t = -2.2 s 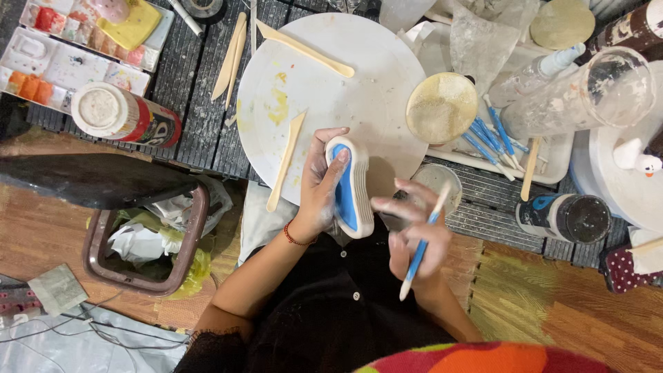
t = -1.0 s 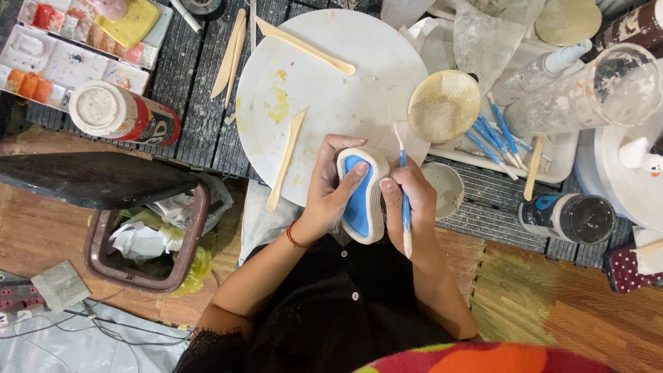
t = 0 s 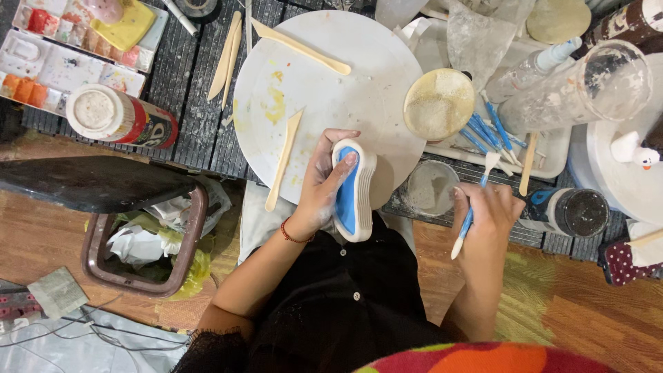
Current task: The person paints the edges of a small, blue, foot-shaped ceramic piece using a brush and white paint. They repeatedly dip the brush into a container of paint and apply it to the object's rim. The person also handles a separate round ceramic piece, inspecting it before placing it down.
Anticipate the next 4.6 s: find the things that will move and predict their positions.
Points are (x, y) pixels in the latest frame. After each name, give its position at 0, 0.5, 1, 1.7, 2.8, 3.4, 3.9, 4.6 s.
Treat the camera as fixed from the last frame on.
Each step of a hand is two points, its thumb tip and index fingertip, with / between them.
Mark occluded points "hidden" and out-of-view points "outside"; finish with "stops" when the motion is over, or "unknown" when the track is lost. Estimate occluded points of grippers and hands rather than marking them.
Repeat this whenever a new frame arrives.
blue and white foot-shaped ceramic piece: (352, 191) (353, 191) (352, 190) (352, 189) (341, 181) (337, 170) (338, 181) (348, 189)
blue-handled tool with white tips: (474, 206) (466, 203) (463, 200) (472, 208) (534, 32) outside (429, 189) (436, 197)
left hand: (356, 154)/(355, 136) (356, 155)/(356, 136) (356, 154)/(356, 135) (354, 153)/(356, 135) (337, 144)/(344, 125) (328, 141)/(329, 119) (333, 144)/(338, 123) (351, 157)/(347, 133)
right hand: (452, 192)/(456, 190) (433, 192)/(444, 190) (433, 193)/(444, 186) (448, 190)/(453, 200) (511, 27)/(487, 22) outside (414, 184)/(408, 169) (390, 181)/(410, 177)

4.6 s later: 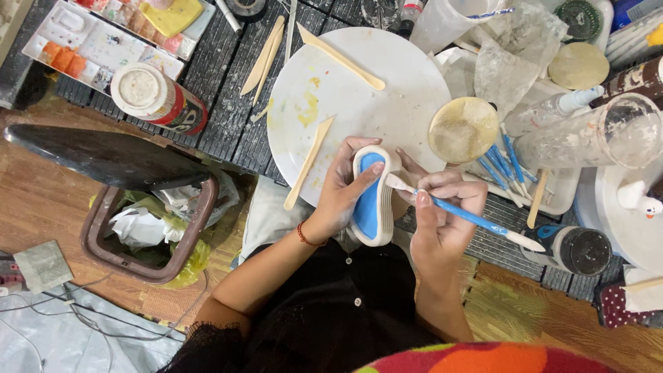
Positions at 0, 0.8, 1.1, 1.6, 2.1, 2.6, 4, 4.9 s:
blue-handled tool with white tips: (462, 212) (458, 219) (464, 226) (463, 229) (466, 227) (457, 218) (462, 215) (457, 211)
right hand: (419, 192)/(439, 191) (412, 192)/(427, 190) (421, 196)/(434, 195) (419, 200)/(433, 197) (421, 197)/(434, 200) (414, 184)/(427, 193) (425, 180)/(433, 186) (417, 178)/(425, 187)

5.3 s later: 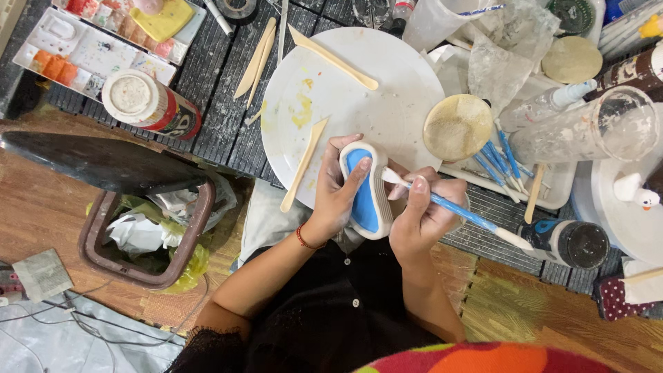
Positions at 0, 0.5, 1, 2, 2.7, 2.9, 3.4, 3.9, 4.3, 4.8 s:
blue-handled tool with white tips: (456, 209) (453, 200) (458, 212) (457, 190) (461, 192) (466, 192) (466, 190) (447, 201) (447, 194) (446, 193)
right hand: (421, 180)/(424, 185) (408, 175)/(413, 181) (425, 185)/(422, 191) (411, 174)/(410, 179) (416, 172)/(415, 184) (424, 174)/(421, 184) (439, 175)/(431, 179) (410, 181)/(410, 190) (420, 181)/(416, 191) (428, 183)/(426, 191)

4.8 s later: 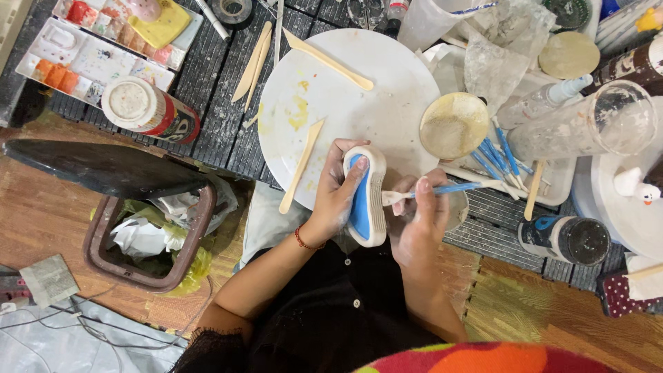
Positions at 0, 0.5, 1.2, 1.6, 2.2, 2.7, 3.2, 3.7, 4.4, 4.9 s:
blue-handled tool with white tips: (442, 191) (516, 243) (498, 247) (498, 249) (496, 250) (503, 256) (495, 245) (495, 247) (492, 251) (498, 264)
left hand: (365, 158)/(365, 148) (363, 158)/(365, 147) (367, 160)/(366, 148) (367, 160)/(366, 148) (367, 160)/(366, 149) (365, 159)/(366, 149) (365, 159)/(366, 148) (366, 159)/(366, 149) (366, 161)/(367, 147) (375, 167)/(371, 150)
right hand: (424, 182)/(423, 190) (505, 229)/(496, 227) (486, 232)/(481, 232) (487, 233)/(484, 233) (485, 234)/(481, 233) (500, 241)/(488, 236) (489, 231)/(475, 234) (490, 236)/(479, 231) (486, 241)/(478, 238) (470, 243)/(474, 243)

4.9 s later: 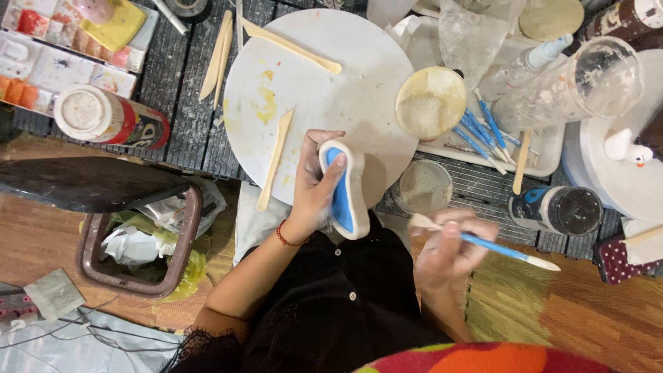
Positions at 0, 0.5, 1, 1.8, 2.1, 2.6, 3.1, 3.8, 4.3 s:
blue and white foot-shaped ceramic piece: (344, 189) (347, 193) (348, 194) (349, 196) (349, 195) (350, 194) (350, 195) (405, 187) (424, 195)
blue-handled tool with white tips: (484, 243) (446, 246) (454, 237) (448, 223) (444, 226) (446, 210) (440, 204) (539, 244) (531, 256)
left hand: (345, 154)/(341, 137) (351, 163)/(343, 141) (352, 164)/(345, 141) (354, 166)/(349, 143) (355, 166)/(351, 143) (356, 165)/(353, 143) (356, 165)/(354, 143) (421, 167)/(410, 135) (450, 171)/(453, 144)
right hand: (453, 225)/(458, 223) (396, 224)/(404, 209) (408, 214)/(409, 206) (404, 206)/(404, 198) (395, 207)/(398, 196) (397, 198)/(399, 189) (395, 198)/(394, 190) (507, 224)/(501, 217) (503, 232)/(506, 229)

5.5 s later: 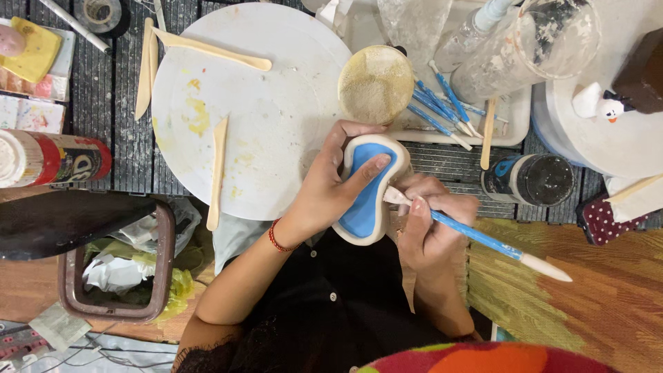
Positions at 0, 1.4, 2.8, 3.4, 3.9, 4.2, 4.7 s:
blue and white foot-shaped ceramic piece: (369, 190) (373, 189) (366, 182) (362, 186) (334, 179) (309, 177) (269, 148)
blue-handled tool with white tips: (474, 234) (482, 214) (489, 200) (472, 195) (448, 195) (461, 159) outside
left hand: (385, 162)/(378, 132) (387, 161)/(375, 131) (381, 156)/(368, 126) (376, 157)/(365, 128) (339, 143)/(333, 119) (303, 139)/(306, 117) (247, 126)/(261, 111)
right hand: (415, 199)/(432, 196) (432, 195)/(442, 190) (437, 183)/(449, 183) (427, 184)/(432, 186) (403, 185)/(410, 181) (411, 147)/(415, 146) outside

